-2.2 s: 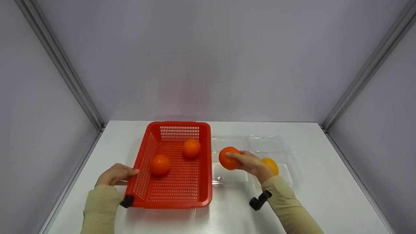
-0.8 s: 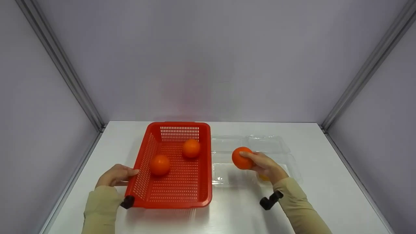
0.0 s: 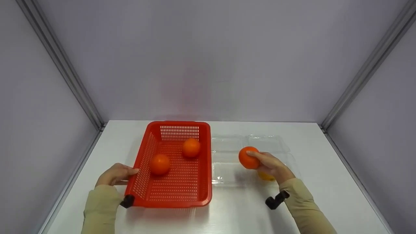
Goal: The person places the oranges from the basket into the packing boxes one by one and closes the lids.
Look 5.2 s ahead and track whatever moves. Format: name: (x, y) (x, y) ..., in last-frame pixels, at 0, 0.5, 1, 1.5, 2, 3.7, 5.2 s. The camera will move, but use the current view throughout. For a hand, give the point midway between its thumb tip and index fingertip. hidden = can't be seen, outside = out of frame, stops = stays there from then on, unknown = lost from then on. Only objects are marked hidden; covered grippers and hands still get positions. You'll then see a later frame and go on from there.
orange: (250, 157) (254, 157) (260, 156) (265, 156) (270, 156) (284, 160) hidden
right hand: (247, 152) (252, 153) (257, 152) (262, 151) (267, 150) (281, 154) unknown

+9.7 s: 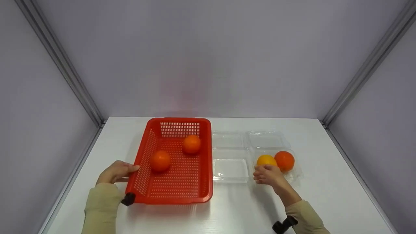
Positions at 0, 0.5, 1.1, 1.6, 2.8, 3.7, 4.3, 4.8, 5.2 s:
left hand: (141, 169) (141, 169) (141, 169) (141, 169) (137, 163) (158, 156) (163, 153) (165, 153) (170, 156)
right hand: (255, 167) (238, 173) (213, 181) (209, 187) stops

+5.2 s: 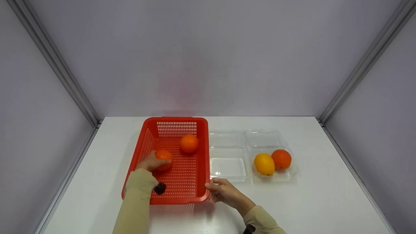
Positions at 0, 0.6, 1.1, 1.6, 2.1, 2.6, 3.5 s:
orange: (162, 160) (163, 160) (163, 160) (163, 160) (164, 158) (166, 156) (170, 151)
left hand: (167, 156) (168, 156) (167, 155) (166, 155) (168, 154) (169, 152) (172, 146)

